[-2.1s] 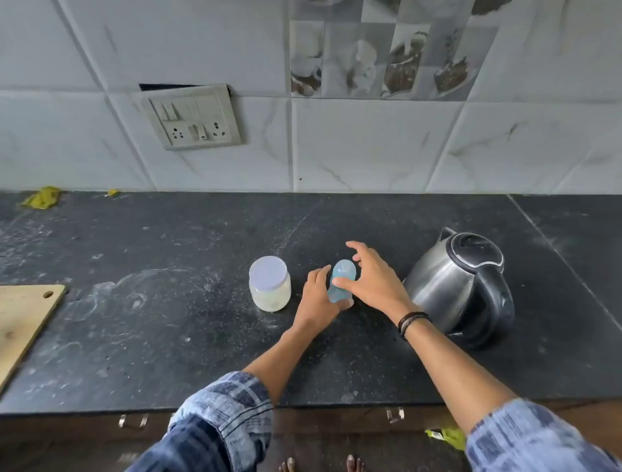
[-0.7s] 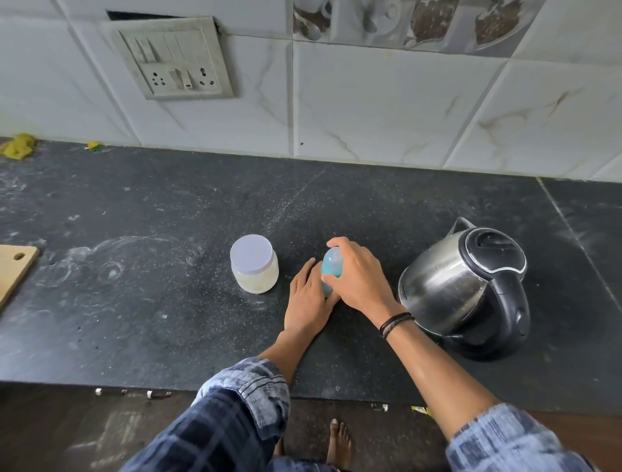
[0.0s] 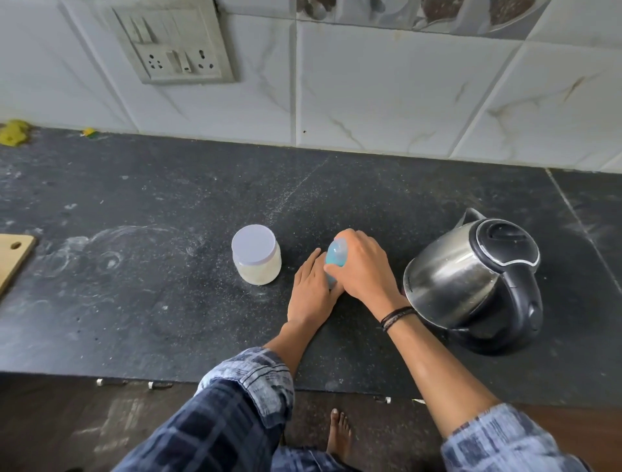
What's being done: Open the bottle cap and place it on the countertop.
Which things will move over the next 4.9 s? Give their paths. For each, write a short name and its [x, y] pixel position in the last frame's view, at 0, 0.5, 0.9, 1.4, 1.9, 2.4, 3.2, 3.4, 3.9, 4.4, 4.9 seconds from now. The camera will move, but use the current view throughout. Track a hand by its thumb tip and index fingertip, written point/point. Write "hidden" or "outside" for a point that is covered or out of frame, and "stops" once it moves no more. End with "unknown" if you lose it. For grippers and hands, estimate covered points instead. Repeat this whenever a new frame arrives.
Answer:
right hand: [326, 264]/[339, 238] [323, 269]/[331, 235] [326, 267]/[331, 238] [329, 269]/[331, 238] [325, 267]/[325, 232] stops

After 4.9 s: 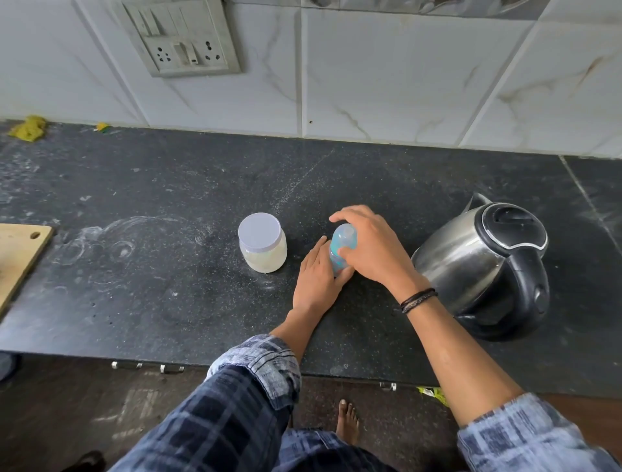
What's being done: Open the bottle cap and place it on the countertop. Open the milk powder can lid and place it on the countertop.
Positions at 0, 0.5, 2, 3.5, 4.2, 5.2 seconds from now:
teal and clear baby bottle cap: [344, 239] [345, 239] [371, 223] [374, 245] stops
left hand: [353, 264]/[330, 238] [354, 263]/[333, 238] [353, 263]/[332, 238] [361, 267]/[330, 234] [291, 273]/[237, 253] [283, 261]/[248, 225]
right hand: [342, 248]/[334, 217] [342, 245]/[337, 222] [366, 230]/[365, 204] [377, 261]/[378, 241] [315, 246]/[319, 226] [240, 250]/[265, 214]

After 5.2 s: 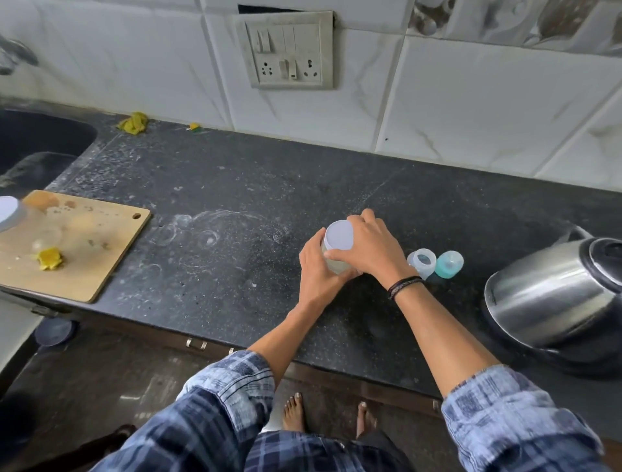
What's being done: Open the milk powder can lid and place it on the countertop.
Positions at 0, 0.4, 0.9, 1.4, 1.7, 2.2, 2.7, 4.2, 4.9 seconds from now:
right hand: [325, 252]/[349, 221] [326, 254]/[348, 225] [333, 257]/[342, 227] [333, 252]/[335, 211] [334, 252]/[329, 210] [345, 251]/[328, 213] [342, 254]/[324, 217] [338, 255]/[322, 211] [338, 256]/[326, 212]

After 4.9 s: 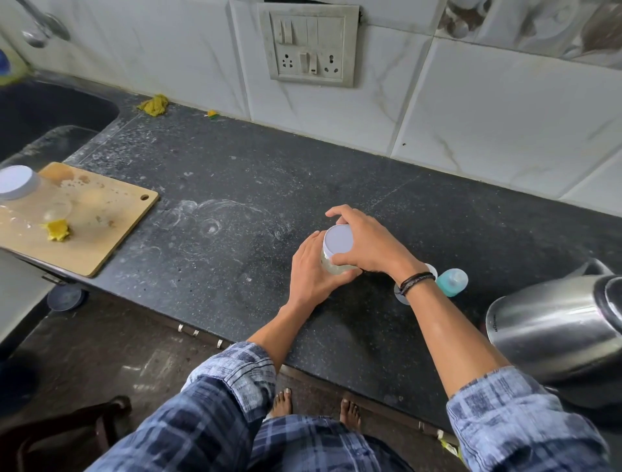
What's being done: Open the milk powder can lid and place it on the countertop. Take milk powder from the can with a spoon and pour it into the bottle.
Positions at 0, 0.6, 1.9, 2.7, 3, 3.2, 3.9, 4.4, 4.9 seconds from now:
round lavender jar lid: [340, 240] [362, 225] [371, 319] stops
small clear milk powder jar: [338, 257] [341, 252] [342, 251] [341, 254] [344, 254] [347, 256] [349, 262] stops
left hand: [358, 267]/[332, 232] [359, 268]/[332, 230] [359, 270]/[335, 233] [360, 272]/[330, 235] [361, 275]/[331, 235] [362, 277]/[332, 237] stops
right hand: [335, 261]/[328, 214] [347, 241]/[353, 197] [365, 326]/[374, 311] [354, 241]/[353, 234] [350, 236]/[355, 240] [358, 235]/[362, 240] [364, 254]/[356, 256] [354, 259]/[341, 262] [349, 267]/[344, 262]

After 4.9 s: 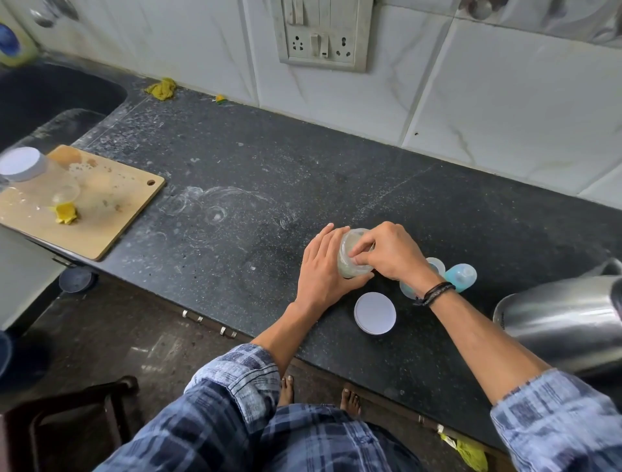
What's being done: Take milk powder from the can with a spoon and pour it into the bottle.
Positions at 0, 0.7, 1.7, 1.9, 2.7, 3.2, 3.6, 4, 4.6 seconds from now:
right hand: [355, 258]/[349, 253] [375, 250]/[378, 243] [350, 248]/[344, 246] [350, 252]/[349, 247] [377, 251]/[375, 248] [380, 253]/[379, 248] [379, 249]/[381, 244] [386, 252]/[387, 246] [354, 253]/[350, 248]

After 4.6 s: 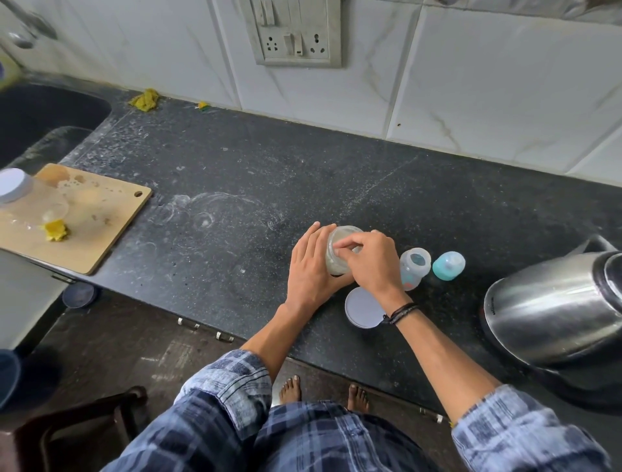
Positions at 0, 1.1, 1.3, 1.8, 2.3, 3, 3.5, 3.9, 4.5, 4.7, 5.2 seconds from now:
right hand: [339, 249]/[334, 244] [365, 252]/[362, 248] [366, 253]/[362, 248] [369, 253]/[368, 246] [364, 257]/[362, 250] [372, 260]/[374, 253] [351, 248]/[344, 249] [344, 256]/[337, 251] [365, 258]/[364, 252] [371, 258]/[372, 249] [366, 260]/[365, 254]

